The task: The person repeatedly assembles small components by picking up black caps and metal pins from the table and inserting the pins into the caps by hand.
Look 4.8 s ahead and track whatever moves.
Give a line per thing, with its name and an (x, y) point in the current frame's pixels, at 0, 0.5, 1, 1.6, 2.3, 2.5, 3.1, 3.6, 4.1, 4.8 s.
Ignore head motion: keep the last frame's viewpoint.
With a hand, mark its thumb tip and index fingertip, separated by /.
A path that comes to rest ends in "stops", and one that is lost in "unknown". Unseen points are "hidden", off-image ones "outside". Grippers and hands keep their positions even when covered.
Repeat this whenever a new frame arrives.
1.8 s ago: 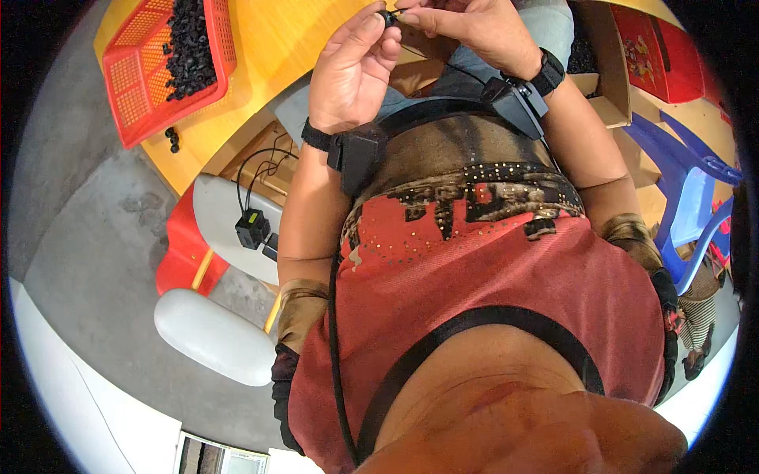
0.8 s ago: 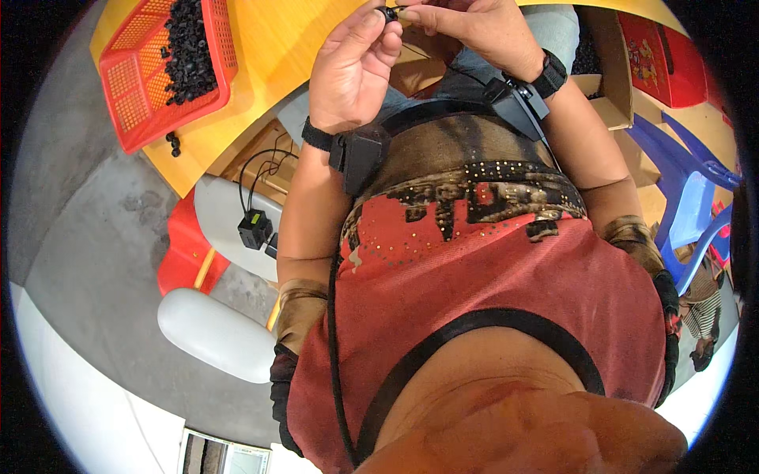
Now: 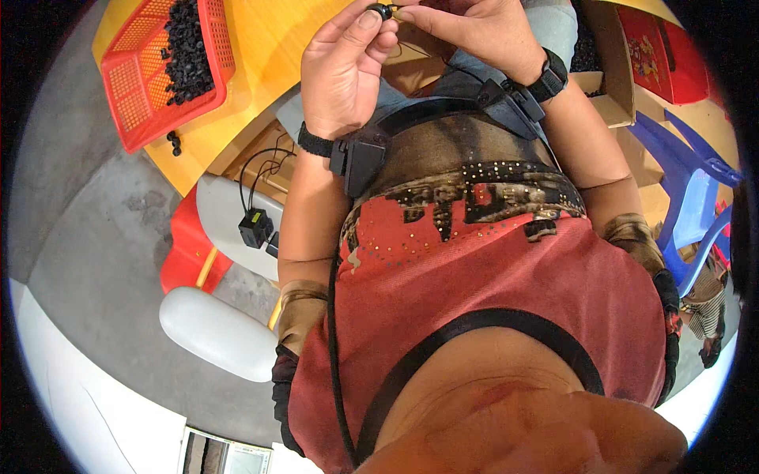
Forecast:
black plastic cap: (379, 12) (377, 12) (376, 12) (365, 14) (366, 12) (367, 16) (381, 35) (390, 48) (392, 64) (384, 57)
small metal pin: (394, 8) (393, 12) (389, 14) (379, 18) hidden hidden hidden hidden hidden hidden
left hand: (360, 21)/outside (362, 22)/outside (366, 18)/outside (354, 20)/(349, 3) (337, 16)/(341, 3) (352, 25)/(347, 4) (359, 41)/(334, 9) (376, 40)/(354, 10) (382, 67)/(379, 29) (372, 65)/(372, 29)
right hand: (406, 11)/(405, 7) (403, 14)/(404, 9) (403, 17)/(409, 8) (394, 23)/(398, 8) (395, 27)/(395, 16) (387, 25)/(386, 17) (401, 61)/(375, 34) (405, 70)/(365, 45) (400, 88)/(371, 77) (390, 78)/(378, 63)

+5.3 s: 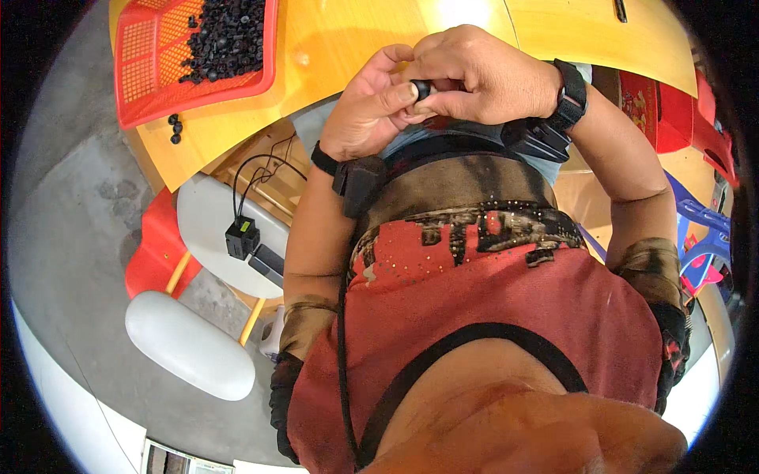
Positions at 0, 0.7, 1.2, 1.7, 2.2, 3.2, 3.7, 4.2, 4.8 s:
black plastic cap: (420, 89) (395, 55) (389, 44) (383, 32) (385, 33) (400, 65) (370, 45) (390, 48) (389, 37)
left hand: (410, 88)/(416, 51) (377, 47)/(402, 32) (364, 44)/(385, 35) (353, 37)/(387, 24) (360, 39)/(388, 23) (389, 84)/(401, 39) (336, 50)/(377, 27) (361, 42)/(398, 34) (362, 35)/(394, 29)
right hand: (427, 111)/(421, 92) (400, 64)/(394, 42) (392, 44)/(383, 28) (397, 41)/(393, 13) (399, 51)/(385, 19) (359, 76)/(354, 44) (389, 69)/(367, 21) (406, 55)/(401, 30) (417, 56)/(409, 20)

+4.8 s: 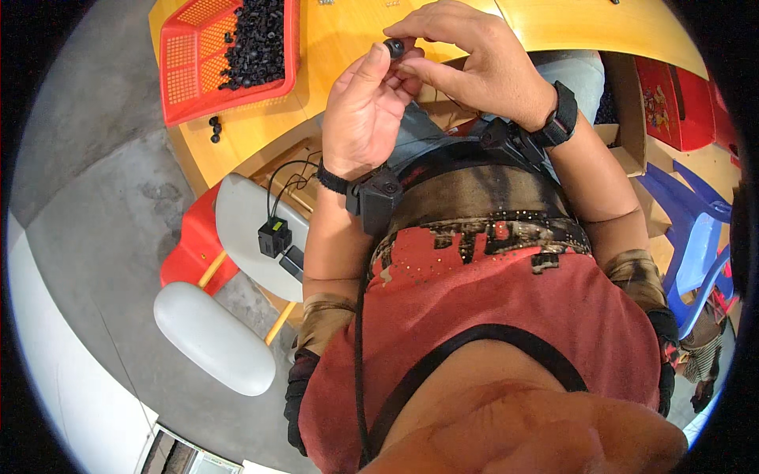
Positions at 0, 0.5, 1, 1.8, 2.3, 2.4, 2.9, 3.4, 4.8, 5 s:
black plastic cap: (394, 49) (392, 49) (393, 47) (407, 49) (422, 45) (422, 41) hidden hidden hidden hidden
left hand: (368, 48)/(399, 41) (367, 46)/(402, 43) (369, 47)/(403, 41) (381, 46)/(412, 40) (399, 44)/(426, 44) (398, 43)/(425, 42) (377, 47)/(397, 37) (379, 49)/(397, 37) (256, 112)/(270, 84) (178, 115)/(188, 99)
right hand: (414, 62)/(400, 30) (426, 56)/(415, 23) (433, 64)/(419, 27) (420, 64)/(403, 26) (425, 54)/(412, 30) (432, 45)/(420, 21) outside (452, 31)/(446, 19) (456, 47)/(454, 39) (454, 48)/(452, 39)

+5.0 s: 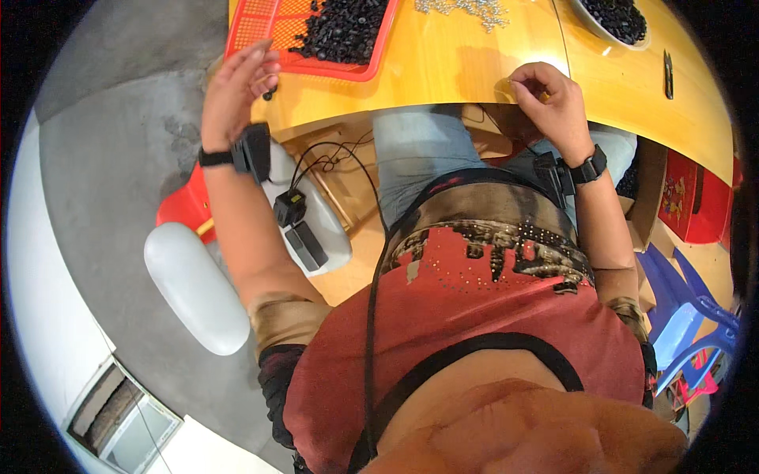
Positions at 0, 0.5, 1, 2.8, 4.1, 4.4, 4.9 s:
left hand: (249, 56)/(261, 45) (308, 24)/(309, 17) (319, 24)/(317, 20) (468, 85)/(480, 70) (480, 86)/(483, 70) (486, 98)/(489, 76) (469, 76)/(482, 70)
right hand: (512, 85)/(512, 78) (516, 85)/(514, 73) (516, 85)/(514, 74) (523, 98)/(521, 89) (515, 101)/(512, 94) stops

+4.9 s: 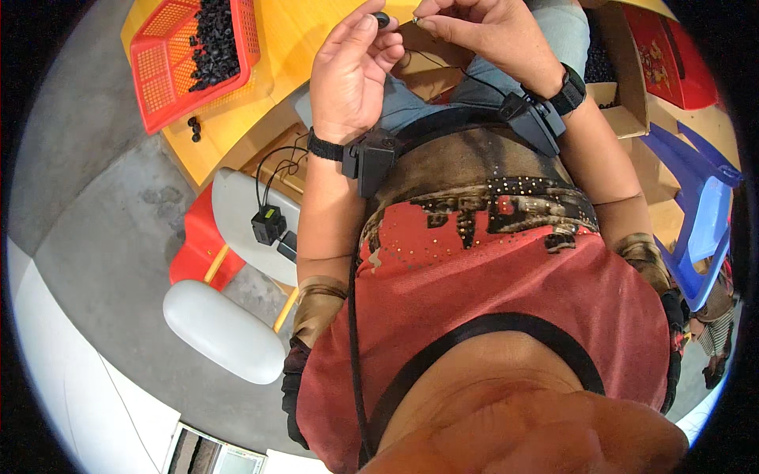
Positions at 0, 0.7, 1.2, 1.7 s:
black plastic cap: (379, 19) (380, 23) (398, 25) (383, 23)
left hand: (361, 20)/(375, 5) (352, 24)/(372, 18) (373, 22)/(389, 13) (355, 35)/(369, 17)

